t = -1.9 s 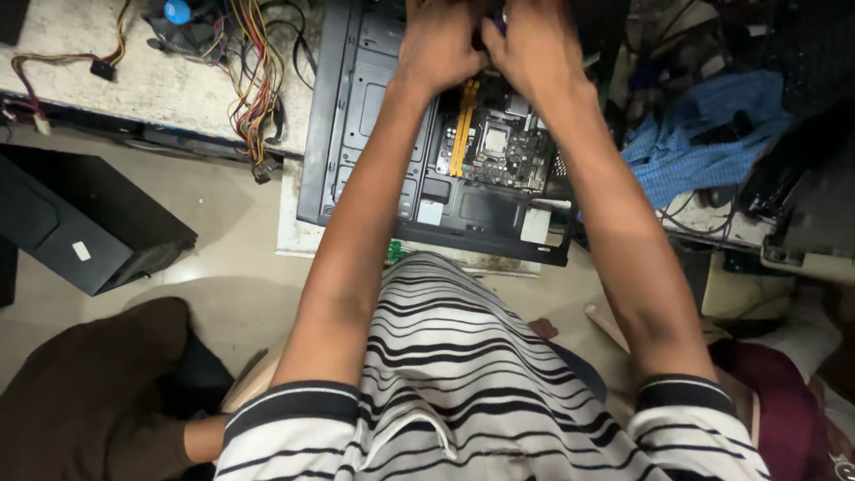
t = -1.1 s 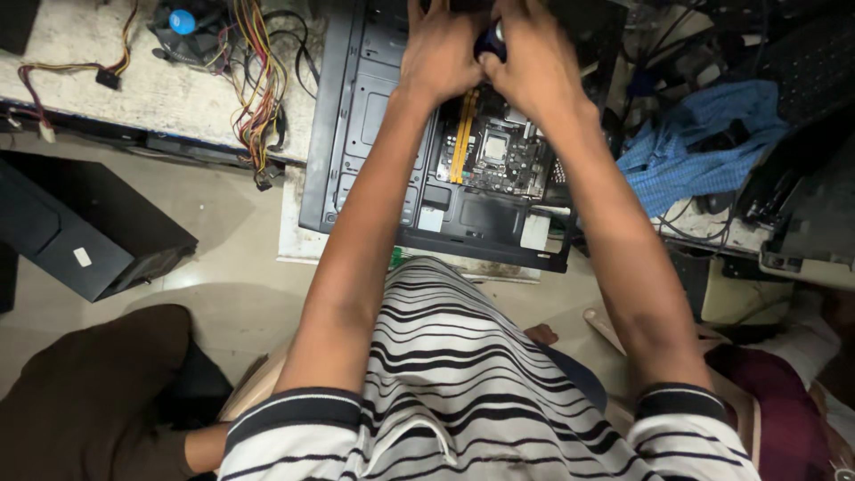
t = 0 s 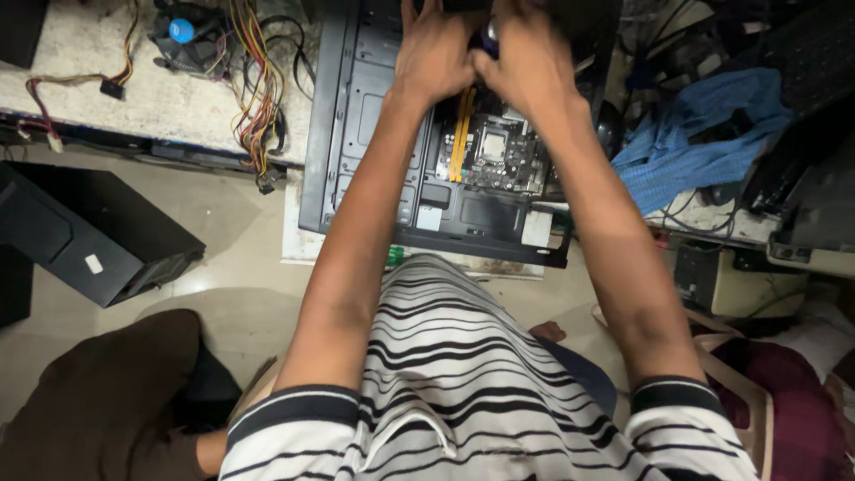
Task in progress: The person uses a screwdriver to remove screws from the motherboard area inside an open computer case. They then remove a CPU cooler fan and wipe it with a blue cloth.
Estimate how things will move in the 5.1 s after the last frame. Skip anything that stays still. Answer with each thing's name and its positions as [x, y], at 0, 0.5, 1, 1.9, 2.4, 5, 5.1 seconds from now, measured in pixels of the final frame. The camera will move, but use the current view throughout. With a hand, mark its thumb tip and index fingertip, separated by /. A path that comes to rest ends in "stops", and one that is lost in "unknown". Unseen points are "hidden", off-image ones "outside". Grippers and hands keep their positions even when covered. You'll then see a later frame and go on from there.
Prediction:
left hand: [478, 59]/[487, 24] [479, 52]/[487, 20] [474, 59]/[480, 18] [480, 61]/[474, 33] [484, 67]/[473, 32] [346, 255]/[336, 255] [346, 259]/[341, 261]
right hand: [479, 57]/[502, 17] [474, 50]/[507, 26] [476, 63]/[489, 21] [481, 39]/[496, 28] [489, 55]/[498, 34] unknown

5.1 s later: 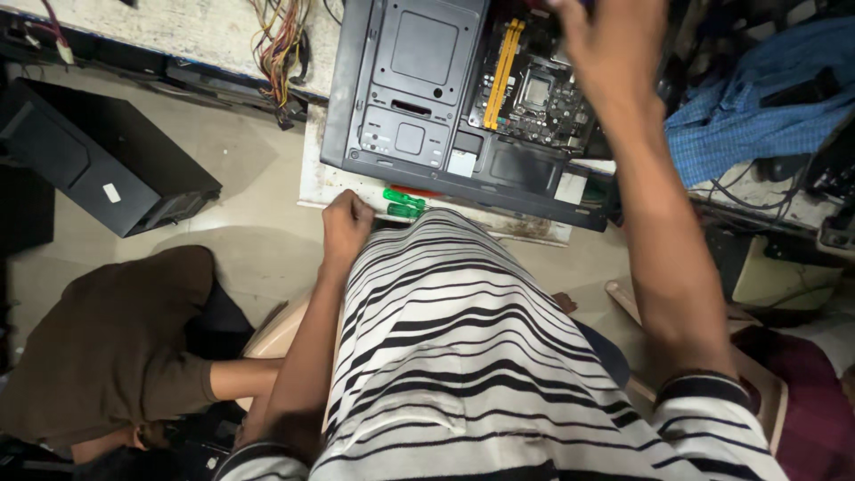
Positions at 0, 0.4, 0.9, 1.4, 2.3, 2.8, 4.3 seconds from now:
red and blue screwdriver: hidden [694, 149] [618, 247] [612, 256] [584, 233] [760, 162] outside
small screw: hidden hidden [428, 230] [437, 230] [472, 229] [622, 100] hidden
left hand: [365, 206]/[360, 208] [411, 231]/[408, 218] [428, 237]/[428, 221] [435, 234]/[434, 217] [478, 227]/[482, 209] [507, 161]/[514, 142] [557, 156]/[572, 154]

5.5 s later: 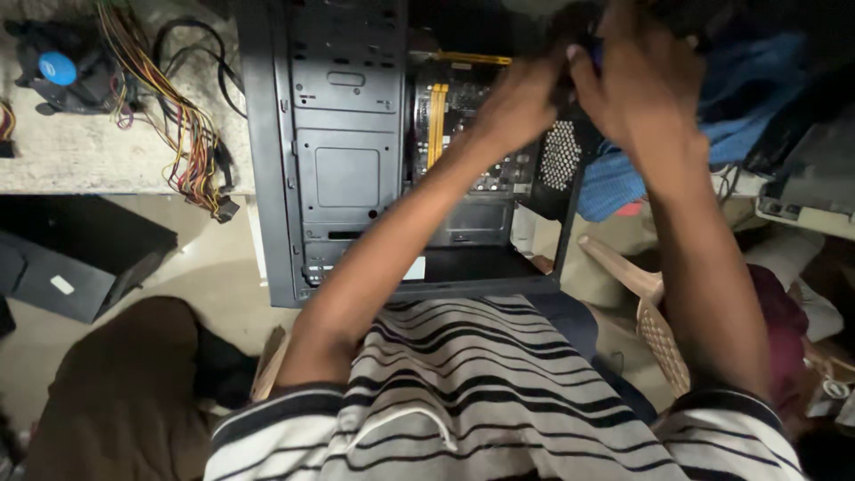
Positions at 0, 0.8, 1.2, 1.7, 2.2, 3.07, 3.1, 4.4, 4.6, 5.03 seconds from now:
red and blue screwdriver: [594, 57] [575, 78] [578, 72] [577, 80] [576, 95] [569, 84] [568, 86] [574, 93] [582, 77] [572, 94]
left hand: [560, 95]/[566, 46] [562, 78]/[575, 47] [557, 83]/[569, 38] [552, 80]/[559, 60] [554, 83]/[560, 59] [552, 79]/[551, 52] [552, 80]/[555, 51] [553, 83]/[555, 56] stops
right hand: [580, 54]/[616, 12] [573, 96]/[596, 53] [580, 84]/[599, 53] [582, 90]/[594, 59] [587, 102]/[587, 70] [573, 76]/[602, 47] [569, 88]/[597, 53] [585, 110]/[587, 68] [581, 89]/[601, 61] [590, 106]/[585, 78]

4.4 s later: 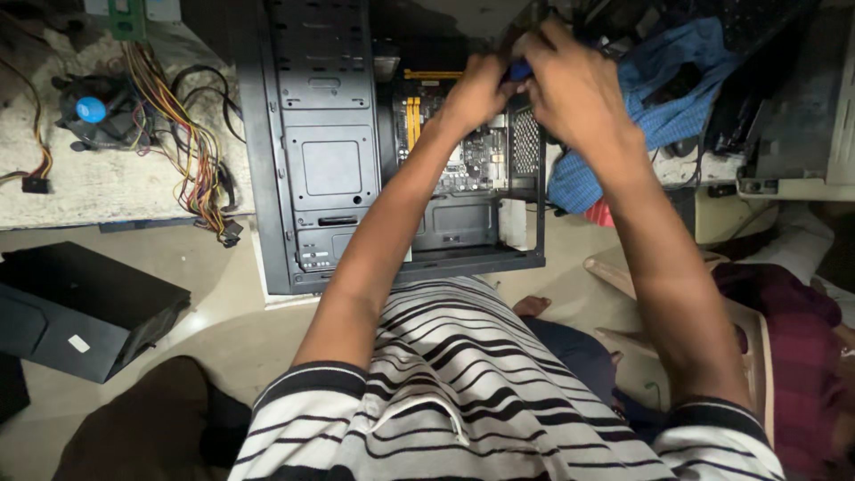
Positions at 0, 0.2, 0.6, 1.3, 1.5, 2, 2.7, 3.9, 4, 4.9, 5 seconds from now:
red and blue screwdriver: [518, 71] [523, 58] [517, 72] [514, 71] [518, 71] [516, 71] [516, 66] [514, 74] [521, 90] [554, 168] hidden
left hand: [511, 87]/[509, 65] [512, 86]/[513, 59] [514, 89]/[507, 62] [510, 87]/[506, 66] [510, 86]/[510, 58] [508, 86]/[505, 64] [513, 85]/[508, 64] [287, 144]/[274, 120] [289, 145]/[278, 121] [301, 140]/[293, 122] [300, 140]/[293, 123]
right hand: [531, 84]/[524, 47] [525, 69]/[535, 41] [535, 81]/[524, 55] [536, 79]/[523, 54] [526, 76]/[536, 46] [524, 85]/[520, 49] [525, 77]/[525, 47] [508, 72]/[535, 52] [511, 81]/[538, 59] [546, 175]/[553, 163] [548, 174]/[550, 157]

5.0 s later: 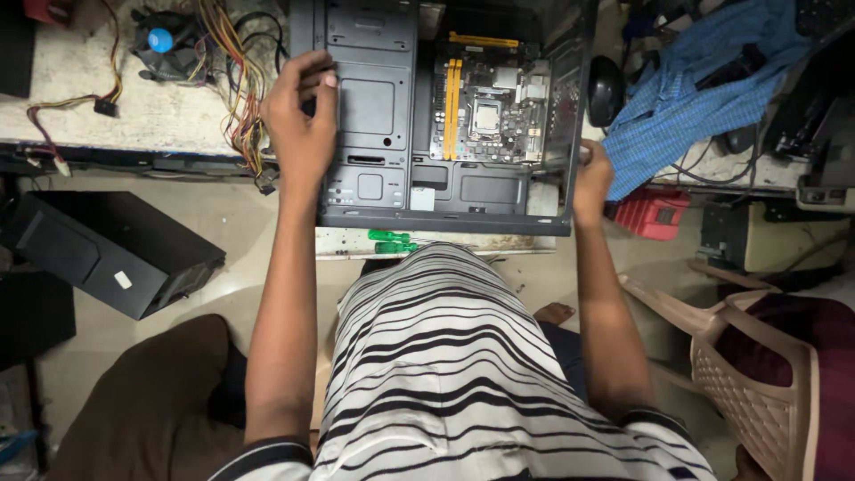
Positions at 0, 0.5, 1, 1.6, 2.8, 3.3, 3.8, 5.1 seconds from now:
blue checked cloth: [695, 91] [695, 91] [695, 91] [695, 91] [695, 91] [695, 91] [678, 117] [667, 98]
right hand: [576, 162]/[581, 144] [608, 112]/[602, 96] [562, 115]/[566, 90] [560, 115]/[563, 90] [565, 115]/[576, 87] [619, 132]/[606, 121] [611, 177]/[614, 187] [620, 149]/[626, 143]

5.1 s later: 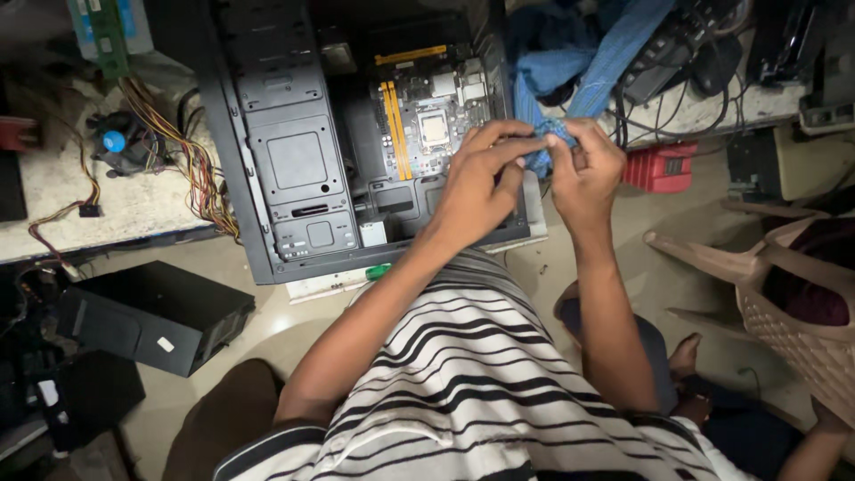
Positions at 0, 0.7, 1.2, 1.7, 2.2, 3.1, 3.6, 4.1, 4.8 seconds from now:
small white thermal paste packet: hidden hidden hidden [540, 138] [534, 133] [481, 175] hidden hidden [355, 326]
left hand: [508, 171]/[533, 146] [504, 159]/[513, 141] [505, 161]/[513, 144] [531, 144]/[542, 130] [536, 143]/[539, 126] [469, 189]/[476, 172] [344, 221]/[349, 209] [325, 223]/[329, 210] [273, 306]/[300, 197]
right hand: [552, 138]/[556, 131] [557, 132]/[559, 121] [566, 129]/[564, 142] [547, 140]/[549, 134] [566, 129]/[564, 130] [514, 158]/[510, 150] outside unknown

